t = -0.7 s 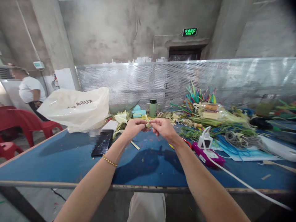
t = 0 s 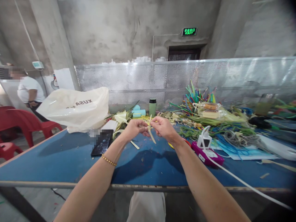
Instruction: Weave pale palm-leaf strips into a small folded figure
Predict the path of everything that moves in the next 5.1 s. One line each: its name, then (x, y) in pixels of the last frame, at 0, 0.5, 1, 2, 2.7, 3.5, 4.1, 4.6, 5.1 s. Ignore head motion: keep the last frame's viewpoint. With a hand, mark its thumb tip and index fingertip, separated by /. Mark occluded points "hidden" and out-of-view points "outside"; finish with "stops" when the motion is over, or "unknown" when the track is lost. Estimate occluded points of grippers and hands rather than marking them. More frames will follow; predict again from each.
pale palm-leaf strip figure: (150, 126) (150, 126) (148, 127) (151, 124) (151, 124) (145, 122) (145, 122) (147, 123) (149, 125)
left hand: (151, 129)/(149, 128) (151, 128)/(151, 129) (146, 131)/(149, 132) (150, 126)/(148, 127) (149, 127)/(148, 126) (147, 121)/(145, 126) (145, 121)/(144, 125) (148, 121)/(147, 127) (150, 127)/(150, 132)
right hand: (150, 123)/(152, 125) (150, 121)/(152, 123) (151, 129)/(148, 129) (152, 120)/(154, 123) (151, 119)/(153, 123) (153, 115)/(153, 123) (148, 125)/(151, 129) (150, 118)/(151, 122) (149, 122)/(152, 125)

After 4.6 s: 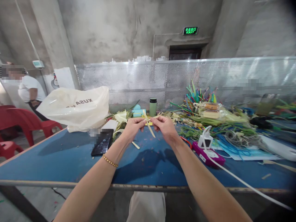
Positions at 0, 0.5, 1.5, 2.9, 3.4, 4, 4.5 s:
left hand: (148, 121)/(147, 126) (151, 127)/(150, 131) (150, 125)/(148, 130) (150, 127)/(147, 128) (149, 128)/(147, 129) (152, 131)/(149, 132) (152, 131)/(149, 132)
right hand: (151, 117)/(152, 122) (149, 122)/(152, 125) (149, 122)/(152, 128) (149, 126)/(152, 128) (149, 122)/(151, 126) stops

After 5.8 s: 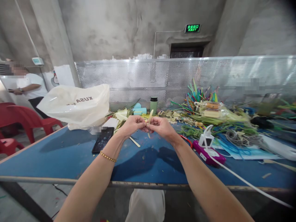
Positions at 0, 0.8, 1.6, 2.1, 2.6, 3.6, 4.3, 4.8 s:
left hand: (148, 124)/(146, 125) (146, 124)/(144, 124) (148, 126)/(150, 125) (149, 127)/(150, 126) (146, 125)/(147, 123) (151, 126)/(148, 127) (150, 123)/(148, 125) (152, 129)/(150, 129)
right hand: (146, 126)/(148, 126) (146, 124)/(148, 125) (150, 120)/(150, 122) (149, 120)/(150, 123) (148, 125)/(149, 128) (150, 124)/(151, 128) (151, 122)/(153, 126) (150, 124)/(150, 126)

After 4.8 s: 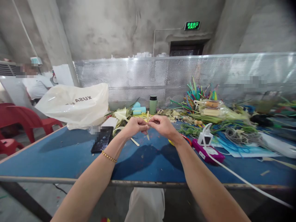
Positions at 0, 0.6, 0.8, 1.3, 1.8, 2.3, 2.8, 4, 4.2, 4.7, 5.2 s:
left hand: (151, 128)/(149, 128) (151, 126)/(147, 131) (151, 127)/(147, 132) (147, 119)/(145, 122) (146, 118)/(145, 121) (145, 118)/(143, 121) (144, 117)/(143, 120) (145, 118)/(141, 120) (145, 118)/(141, 120) (146, 117)/(141, 120) (148, 118)/(144, 122)
right hand: (149, 123)/(149, 125) (149, 124)/(150, 126) (148, 124)/(150, 126) (145, 123)/(146, 127) (143, 122)/(145, 126) (143, 123)/(144, 127) (142, 122)/(146, 124) (144, 123)/(144, 124) (144, 123)/(144, 123) (144, 124)/(144, 123) (149, 119)/(147, 119)

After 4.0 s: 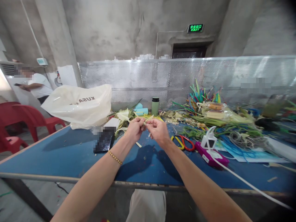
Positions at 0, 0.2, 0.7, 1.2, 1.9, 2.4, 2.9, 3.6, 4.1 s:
pale palm-leaf strip figure: (145, 121) (145, 122) (145, 122) (149, 123) (149, 123) (150, 122) (152, 122) (153, 125) (150, 123)
left hand: (147, 119)/(143, 122) (147, 119)/(143, 121) (148, 119)/(143, 121) (150, 119)/(146, 124) (152, 123)/(149, 121) (151, 122)/(149, 118) (154, 126)/(152, 124) (154, 129)/(152, 128) (152, 125)/(148, 121)
right hand: (147, 124)/(147, 125) (146, 125)/(146, 125) (146, 125)/(146, 124) (151, 121)/(149, 121) (151, 122)/(152, 123) (150, 121)/(151, 123) (151, 120)/(154, 123) (152, 121)/(154, 123) (150, 123)/(151, 125)

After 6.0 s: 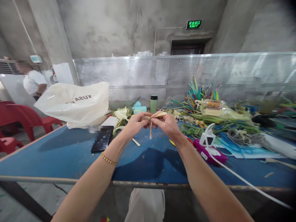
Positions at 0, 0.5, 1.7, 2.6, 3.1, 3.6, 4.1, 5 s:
left hand: (152, 122)/(153, 118) (152, 120)/(154, 121) (156, 124)/(152, 126) (150, 120)/(150, 120) (149, 117)/(148, 122) (148, 117)/(147, 121) (153, 121)/(150, 124) (151, 118)/(150, 122)

